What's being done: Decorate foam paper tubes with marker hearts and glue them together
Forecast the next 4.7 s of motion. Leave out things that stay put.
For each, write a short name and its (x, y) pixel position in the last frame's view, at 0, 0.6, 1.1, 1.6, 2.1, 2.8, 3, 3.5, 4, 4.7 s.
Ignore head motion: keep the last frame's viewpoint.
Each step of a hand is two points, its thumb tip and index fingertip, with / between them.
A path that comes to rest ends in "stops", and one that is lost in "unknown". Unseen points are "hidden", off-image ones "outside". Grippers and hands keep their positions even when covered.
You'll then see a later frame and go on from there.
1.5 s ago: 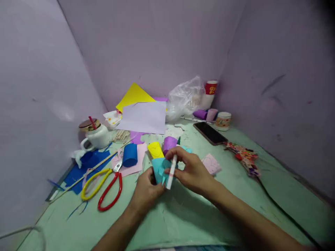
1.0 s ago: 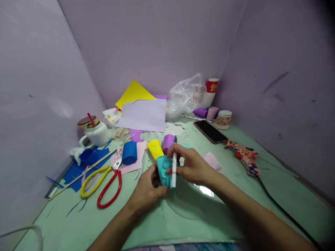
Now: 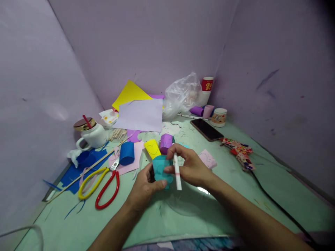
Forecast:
white marker pen: (176, 168) (176, 168) (174, 166) (182, 156) (175, 163) (185, 162) (184, 161) (180, 169) (186, 167) (184, 168)
teal foam paper tube: (163, 170) (161, 170) (160, 170) (158, 167) (159, 169) (163, 171) (170, 169) (163, 175) (164, 179) (166, 179)
teal paper cutout template: (165, 175) (164, 176) (163, 174) (160, 171) (160, 171) (155, 165) (153, 168) (166, 178) (167, 179) (168, 180)
left hand: (169, 181)/(167, 163) (168, 174)/(166, 166) (168, 175)/(166, 166) (166, 171)/(163, 163) (165, 170)/(164, 164) (160, 164)/(167, 166) (156, 162)/(154, 162) (167, 172)/(158, 165) (169, 174)/(165, 162) (174, 176)/(172, 171)
right hand: (165, 169)/(170, 161) (165, 169)/(169, 161) (164, 168)/(167, 160) (171, 154)/(175, 149) (167, 163)/(170, 156) (172, 163)/(175, 157) (173, 164)/(177, 157) (169, 171)/(173, 168) (168, 170)/(175, 165) (170, 169)/(174, 165)

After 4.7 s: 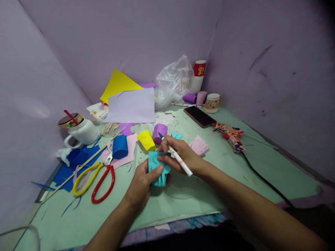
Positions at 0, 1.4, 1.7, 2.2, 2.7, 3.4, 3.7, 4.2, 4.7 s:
white marker pen: (176, 155) (176, 155) (177, 155) (176, 153) (177, 152) (184, 147) (196, 146) (178, 151) (177, 156)
teal foam paper tube: (159, 169) (156, 166) (157, 166) (158, 166) (158, 166) (158, 166) (158, 167) (157, 167) (154, 162)
teal paper cutout template: (161, 169) (159, 166) (160, 167) (160, 166) (161, 166) (159, 166) (158, 166) (159, 166) (156, 162)
left hand: (166, 164)/(165, 160) (161, 160)/(161, 162) (162, 162)/(163, 163) (162, 162)/(164, 163) (163, 162)/(165, 164) (162, 161)/(163, 162) (161, 159)/(162, 158) (162, 161)/(162, 162) (159, 158)/(160, 157)
right hand: (162, 158)/(166, 154) (162, 156)/(166, 151) (162, 155)/(166, 152) (161, 157)/(164, 149) (162, 158)/(167, 149) (164, 147)/(171, 142) (189, 133)/(164, 141) (162, 154)/(160, 148) (161, 153)/(163, 148)

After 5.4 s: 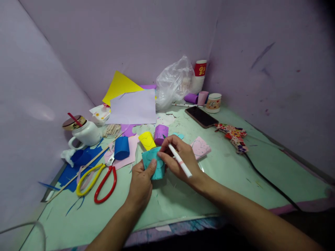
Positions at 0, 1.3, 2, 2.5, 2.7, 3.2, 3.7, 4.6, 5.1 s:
white marker pen: (177, 157) (181, 161) (184, 157) (186, 155) (184, 159) (180, 151) (186, 150) (180, 152) (182, 155)
teal foam paper tube: (153, 163) (157, 166) (157, 164) (157, 163) (157, 164) (158, 161) (156, 158) (161, 161) (160, 163)
teal paper cutout template: (156, 163) (162, 176) (162, 172) (160, 165) (160, 166) (159, 165) (158, 161) (162, 163) (160, 164)
left hand: (160, 158)/(160, 160) (156, 165)/(156, 161) (160, 163)/(156, 152) (167, 171)/(170, 157) (167, 164)/(165, 167) (167, 161)/(164, 164) (163, 158)/(163, 156) (167, 161)/(166, 164) (159, 155)/(159, 163)
right hand: (161, 154)/(163, 150) (164, 165)/(163, 162) (165, 161)/(165, 157) (165, 157)/(167, 152) (164, 156)/(165, 153) (161, 155)/(166, 141) (168, 146)/(172, 139) (162, 154)/(166, 146) (160, 155)/(166, 148)

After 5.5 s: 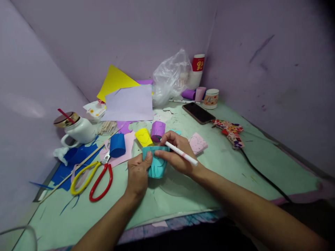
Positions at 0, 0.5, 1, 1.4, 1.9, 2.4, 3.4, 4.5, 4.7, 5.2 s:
white marker pen: (178, 151) (186, 141) (183, 144) (177, 153) (176, 154) (175, 153) (178, 148) stops
left hand: (153, 151)/(151, 164) (158, 152)/(156, 165) stops
right hand: (157, 153)/(163, 145) (166, 135)/(166, 133) (160, 144)/(163, 149) (156, 154)/(159, 157) (154, 155)/(157, 158) (154, 154)/(156, 155) (157, 148)/(157, 149) (159, 146)/(160, 150) stops

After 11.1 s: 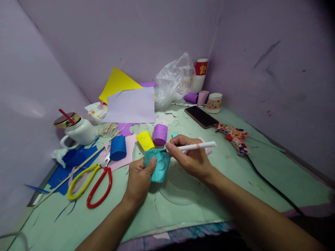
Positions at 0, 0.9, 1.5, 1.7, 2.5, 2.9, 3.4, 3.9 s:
white marker pen: (188, 147) (187, 149) (186, 152) (185, 154) (184, 155) (182, 156) (186, 150) (184, 154)
right hand: (166, 145)/(168, 152) (166, 147)/(168, 153) (164, 149)/(167, 155) (163, 152)/(166, 158) (161, 155)/(164, 160) (161, 155)/(164, 161) (165, 152)/(169, 159) (163, 155)/(165, 160)

